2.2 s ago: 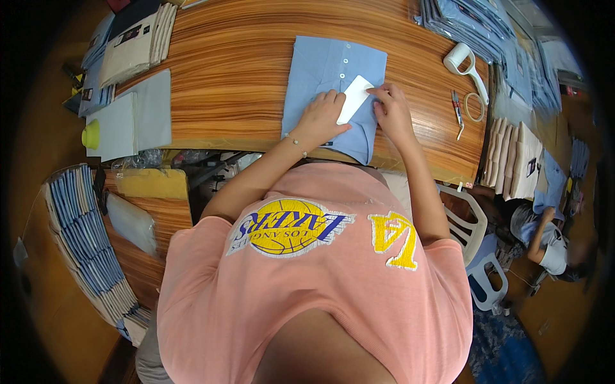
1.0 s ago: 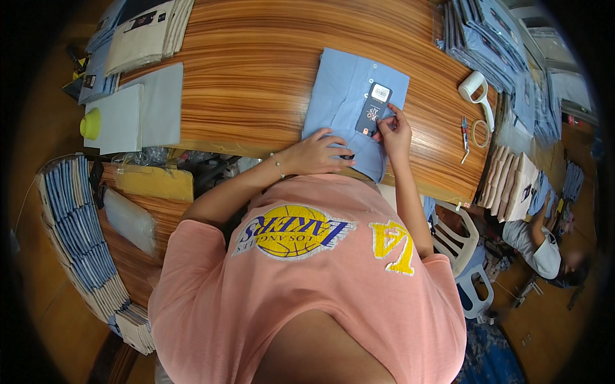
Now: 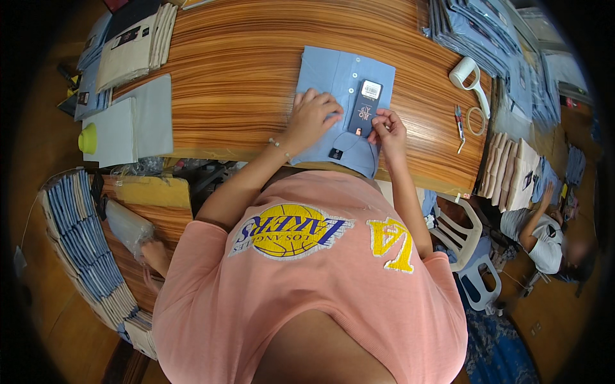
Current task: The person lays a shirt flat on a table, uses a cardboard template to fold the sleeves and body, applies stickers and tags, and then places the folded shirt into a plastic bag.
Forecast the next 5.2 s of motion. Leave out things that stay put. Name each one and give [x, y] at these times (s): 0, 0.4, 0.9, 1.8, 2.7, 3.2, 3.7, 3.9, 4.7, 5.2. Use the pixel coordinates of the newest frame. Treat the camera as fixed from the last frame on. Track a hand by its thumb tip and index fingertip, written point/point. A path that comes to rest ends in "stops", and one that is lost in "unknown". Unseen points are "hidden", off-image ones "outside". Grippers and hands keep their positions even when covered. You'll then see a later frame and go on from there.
clear plastic bag: [149, 115] [149, 115] [149, 115] [149, 115] [152, 116] [142, 127] [298, 29] [351, 32] [348, 13] [351, 22]
left hand: [341, 122]/[340, 117] [343, 111]/[342, 108] [336, 109]/[336, 110] [169, 121]/[163, 125] [165, 119]/[160, 120] [143, 128]/[153, 124] [248, 49]/[297, 49] [319, 47]/[324, 48] [308, 43]/[304, 41] [309, 63]/[310, 57]
right hand: [376, 119]/[378, 111] [453, 118]/[465, 115] [452, 120]/[460, 116] [207, 119]/[199, 114] [176, 108]/[170, 95] [159, 113]/[145, 93] [341, 31]/[339, 35] [387, 47]/[381, 39] [380, 61]/[381, 65] [386, 81]/[385, 77]

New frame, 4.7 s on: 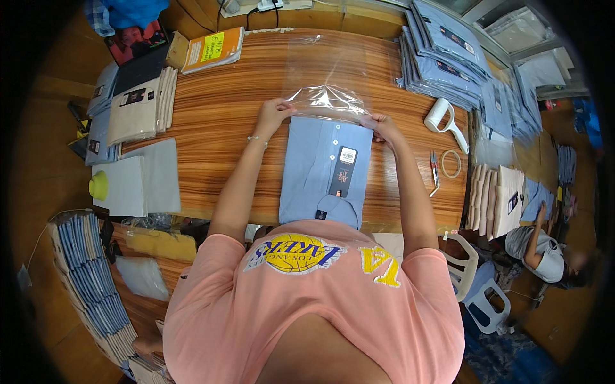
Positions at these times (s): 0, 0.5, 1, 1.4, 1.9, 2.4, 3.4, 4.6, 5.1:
folded light blue shirt: [326, 171] [326, 171] [326, 171] [326, 171] [326, 171] [326, 171] [326, 171] [324, 171] [324, 132]
navy hang tag with barcode: [343, 172] [343, 172] [343, 172] [344, 180] [344, 169] [342, 168] [342, 168] [340, 168] [340, 125]
clear plastic bag: [327, 78] [329, 87] [327, 112] [330, 109] [329, 108] [329, 114] [327, 155] [324, 173] [322, 136]
left hand: [295, 109]/[291, 107] [297, 130]/[297, 122] [292, 154]/[290, 152] [335, 157]/[336, 144] [338, 156]/[334, 151] [298, 169]/[302, 153] [287, 187]/[285, 182] [288, 215]/[286, 208] [320, 182]/[327, 149]
right hand: [360, 119]/[361, 123] [367, 138]/[366, 133] [366, 165]/[361, 156] [351, 200]/[353, 180] [346, 197]/[343, 178] [367, 169]/[358, 151] [361, 190]/[361, 185] [350, 223]/[351, 215] [338, 179]/[338, 164]

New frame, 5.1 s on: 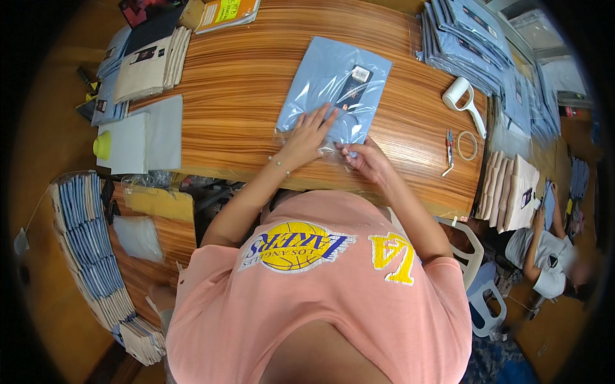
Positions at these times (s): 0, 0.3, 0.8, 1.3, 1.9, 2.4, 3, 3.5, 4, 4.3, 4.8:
folded light blue shirt: [335, 93] [310, 76] [333, 80] [328, 76] [321, 69] [315, 81] [315, 81] [315, 81] [320, 83] stops
clear plastic bag: [333, 98] [306, 82] [330, 89] [330, 86] [331, 79] [328, 88] [329, 92] [328, 94] [326, 92] [326, 92] [328, 82]
left hand: [328, 146]/[338, 111] [303, 106]/[298, 96] [314, 168]/[322, 166] [308, 145]/[315, 129] [325, 141]/[324, 120] [278, 143]/[277, 137] [279, 132]/[285, 129] [267, 122]/[273, 118] [269, 125]/[272, 120] [274, 127]/[277, 122] [277, 104]/[277, 108]
right hand: [347, 144]/[349, 130] [352, 134]/[365, 110] [370, 116]/[372, 104] [326, 123]/[318, 108] [330, 111]/[321, 93] [294, 145]/[289, 134] [279, 152]/[280, 150] [382, 224]/[390, 216] [356, 148]/[355, 142] [351, 149]/[352, 144] [360, 123]/[362, 127]

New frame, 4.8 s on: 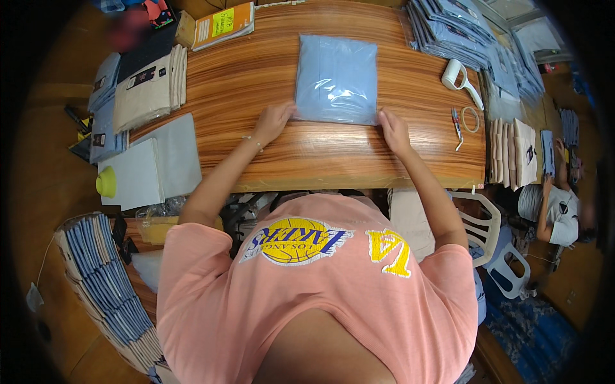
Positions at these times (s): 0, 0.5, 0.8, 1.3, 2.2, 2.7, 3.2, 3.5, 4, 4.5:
folded light blue shirt: [336, 80] [337, 77] [336, 78] [334, 78] [343, 75] [372, 45] [320, 89] stops
clear plastic bag: [336, 82] [337, 78] [335, 79] [333, 78] [345, 75] [373, 45] [320, 89] stops
left hand: [296, 108]/[295, 112] [298, 86]/[297, 89] [297, 85]/[294, 92] [301, 90]/[295, 83] [316, 122]/[313, 99] [327, 51]/[315, 37] [290, 32]/[278, 22] [307, 47]/[302, 38] [310, 48]/[305, 40] [312, 48]/[307, 39]
right hand: [378, 115]/[379, 118] [380, 96]/[376, 98] [376, 94]/[375, 96] [370, 96]/[375, 94] [386, 123]/[400, 105] [405, 56]/[411, 43] [325, 32]/[332, 19] [313, 48]/[318, 36] stops

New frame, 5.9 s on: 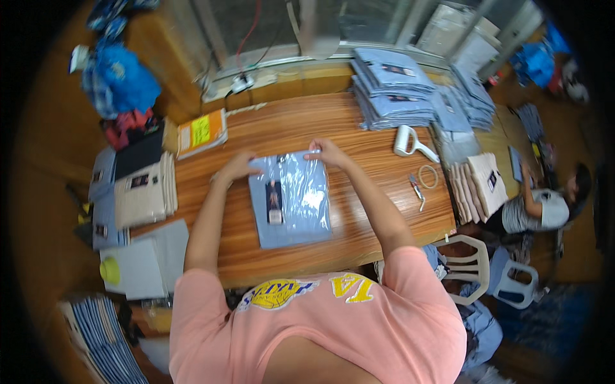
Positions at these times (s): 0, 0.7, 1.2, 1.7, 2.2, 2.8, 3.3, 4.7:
folded light blue shirt: [290, 199] [437, 102] [392, 64] [395, 71] stops
navy hang tag with barcode: [275, 202] [444, 98] [392, 53] [396, 52] [396, 52] hidden hidden hidden
clear plastic bag: [290, 199] [437, 102] [392, 64] [395, 71] stops
beige shirt: hidden [419, 255] [419, 255] [419, 255] [419, 255] [419, 255] [420, 284] [473, 325]
left hand: [260, 173]/[258, 163] [333, 160]/[339, 140] unknown
right hand: [307, 156]/[310, 151] [459, 133]/[457, 120] [405, 76]/[412, 76] [424, 156]/[415, 151] [391, 346]/[392, 347] [415, 307]/[417, 306] [407, 310]/[409, 307] [437, 321]/[437, 316]

